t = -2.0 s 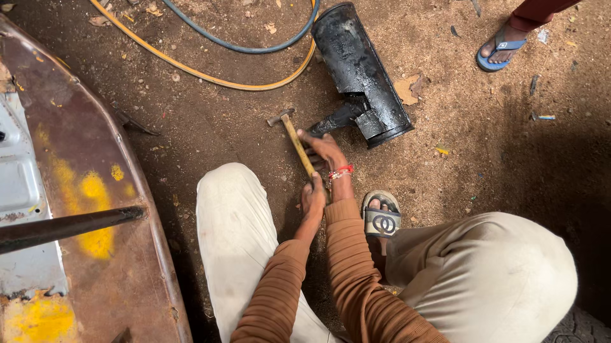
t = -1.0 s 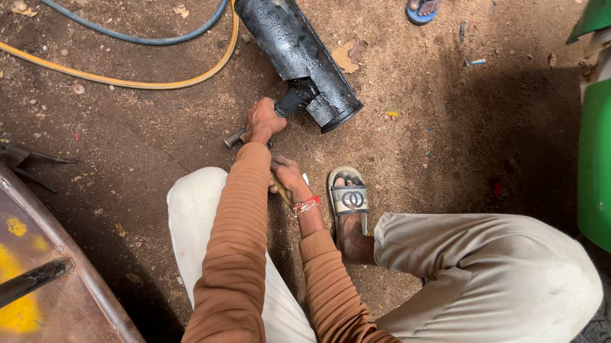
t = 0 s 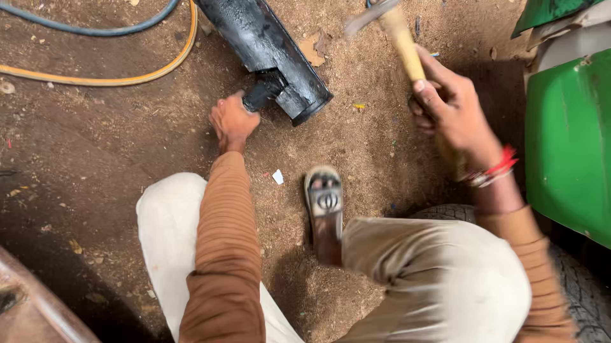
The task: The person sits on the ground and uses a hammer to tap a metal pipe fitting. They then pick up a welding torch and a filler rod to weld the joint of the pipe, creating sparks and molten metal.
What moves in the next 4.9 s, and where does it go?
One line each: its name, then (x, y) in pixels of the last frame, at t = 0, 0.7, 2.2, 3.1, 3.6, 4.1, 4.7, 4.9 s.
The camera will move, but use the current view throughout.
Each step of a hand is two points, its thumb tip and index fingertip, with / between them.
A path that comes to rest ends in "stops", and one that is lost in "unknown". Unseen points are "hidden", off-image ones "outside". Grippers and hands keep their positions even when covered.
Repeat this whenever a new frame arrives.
wooden-handled hammer: (409, 52) (347, 97) (375, 92) (446, 83) (380, 95) (350, 106) (362, 101) (462, 70)
black metal muffler with side pipe: (267, 52) (248, 61) (265, 66) (264, 66) (263, 67) stops
left hand: (249, 114)/(245, 95) (244, 116)/(227, 95) stops
right hand: (415, 85)/(410, 48) (358, 114)/(358, 90) (374, 111)/(370, 109) (406, 111)/(427, 93) (373, 119)/(375, 102) (368, 123)/(376, 94) (365, 129)/(370, 103) (443, 102)/(474, 78)

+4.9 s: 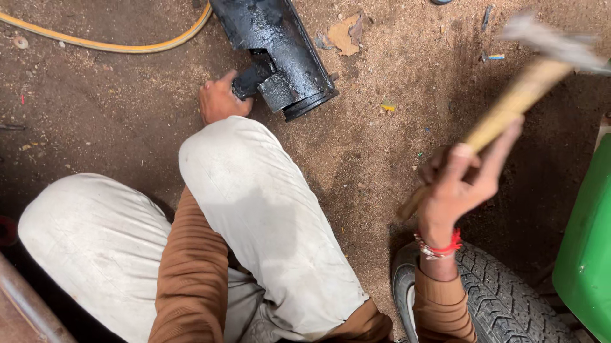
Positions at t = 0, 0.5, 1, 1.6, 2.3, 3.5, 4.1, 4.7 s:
wooden-handled hammer: (501, 114) (499, 98) (471, 97) (538, 126) (364, 119) (452, 115) (360, 122) (342, 152)
black metal muffler with side pipe: (275, 46) (274, 44) (272, 42) (271, 45) (277, 40) (273, 44) (271, 43) (293, 45)
left hand: (250, 100)/(237, 70) (247, 100)/(231, 70) (248, 98)/(232, 68) (248, 98)/(233, 69) (250, 97)/(236, 68) (249, 100)/(237, 70) (245, 93)/(234, 67) (264, 112)/(259, 89)
right hand: (464, 147)/(515, 127) (456, 142)/(500, 120) (434, 140)/(479, 113) (479, 145)/(538, 133) (372, 153)/(394, 117) (413, 158)/(447, 135) (358, 156)/(364, 127) (343, 186)/(355, 155)

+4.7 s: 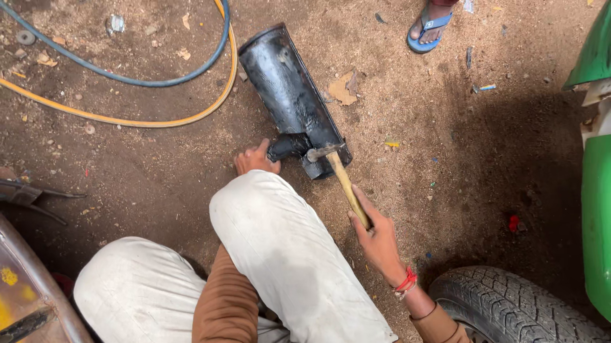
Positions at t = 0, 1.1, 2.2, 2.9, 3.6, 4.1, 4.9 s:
wooden-handled hammer: (346, 184) (346, 70) (335, 67) (354, 65) (381, 50) (344, 78) (390, 178)
right hand: (351, 216)/(358, 185) (348, 100)/(353, 69) (334, 83)/(334, 84) (354, 93)/(361, 63) (374, 111)/(396, 76) (356, 129)/(359, 95) (382, 188)/(390, 171)

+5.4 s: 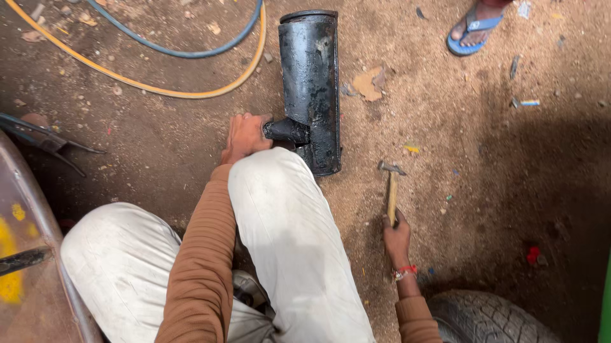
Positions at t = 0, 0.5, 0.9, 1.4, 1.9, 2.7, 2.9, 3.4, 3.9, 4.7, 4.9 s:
wooden-handled hammer: (392, 198) (399, 202) (394, 209) (348, 152) (379, 152) (381, 150) (360, 151) (356, 143) (348, 140) (367, 223) hidden
black metal muffler with side pipe: (310, 93) (298, 78) (289, 80) (287, 80) (291, 84) (291, 81) (287, 82) (289, 86) (292, 85) (281, 97) (281, 97)
left hand: (267, 142)/(271, 124) (259, 120)/(263, 99) (257, 118)/(261, 98) (256, 116)/(261, 94) (260, 116)/(262, 92) (260, 114)/(265, 94) (260, 116)/(266, 96) (254, 119)/(266, 95) (260, 120)/(269, 95) (272, 130)/(257, 83) (271, 132)/(250, 86)
right hand: (385, 213)/(392, 203) (390, 214)/(394, 208) (385, 224)/(393, 213) (349, 190)/(354, 162) (365, 196)/(378, 168) (363, 190)/(375, 163) (361, 188)/(365, 163) (350, 182)/(348, 152) (351, 176)/(350, 145) (352, 233)/(359, 219) (350, 194)/(353, 176)

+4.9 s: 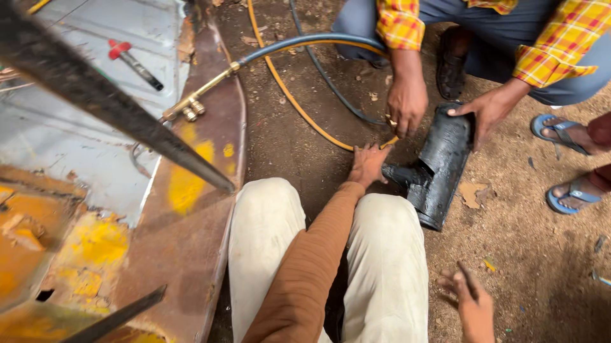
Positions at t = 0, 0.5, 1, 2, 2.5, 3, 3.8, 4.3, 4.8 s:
brass welding torch with hoses: (186, 104) (186, 104) (186, 104) (167, 82) (169, 83) (171, 70) (534, 46) hidden hidden
steel gas lighter with red end: (135, 65) (135, 65) (135, 65) (135, 65) (131, 85) (118, 151) outside (446, 220) (302, 218)
thin filler rod: hidden hidden hidden hidden hidden hidden (266, 251) (258, 257) (248, 264)
left hand: (386, 183)/(391, 141) (378, 161)/(369, 152) (138, 242)/(189, 235) (88, 5)/outside unknown
right hand: (457, 273)/(458, 258) (426, 235)/(421, 219) (301, 116)/(298, 101) (174, 100)/(177, 69) (172, 98)/(172, 63) (176, 77)/(178, 59) (442, 32)/(431, 21) outside (554, 326)/(564, 319)

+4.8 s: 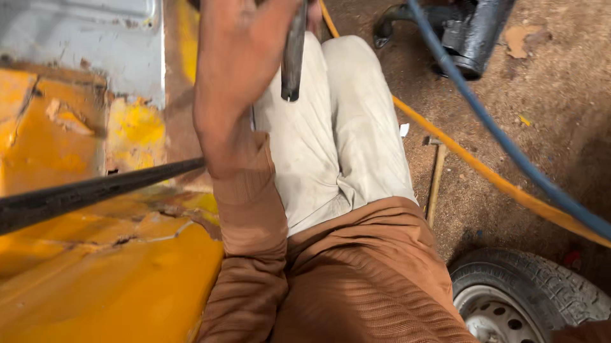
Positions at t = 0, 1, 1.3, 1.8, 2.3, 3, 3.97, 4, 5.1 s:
brass welding torch with hoses: hidden (542, 151) (546, 123) (573, 174) (536, 160) (528, 159) (598, 224) (597, 226) (586, 219)
steel gas lighter with red end: (294, 48) (251, 209) (262, 219) (341, 69) (442, 49) (464, 56) (317, 129) (315, 131) (312, 142)
left hand: outside (261, 204)/(248, 207) (267, 217)/(250, 222) (336, 80)/(332, 76) (419, 15)/(435, 29) (436, 16)/(454, 23) (347, 135)/(335, 126) (344, 139)/(332, 127) (257, 197)/(248, 204)
right hand: (572, 182)/(585, 176) (558, 124)/(558, 136) (526, 132)/(534, 135) (540, 170)/(545, 177) (501, 167)/(506, 178) (496, 162)/(506, 173) (570, 214)/(564, 221) (571, 216)/(565, 224) (567, 211)/(561, 217)

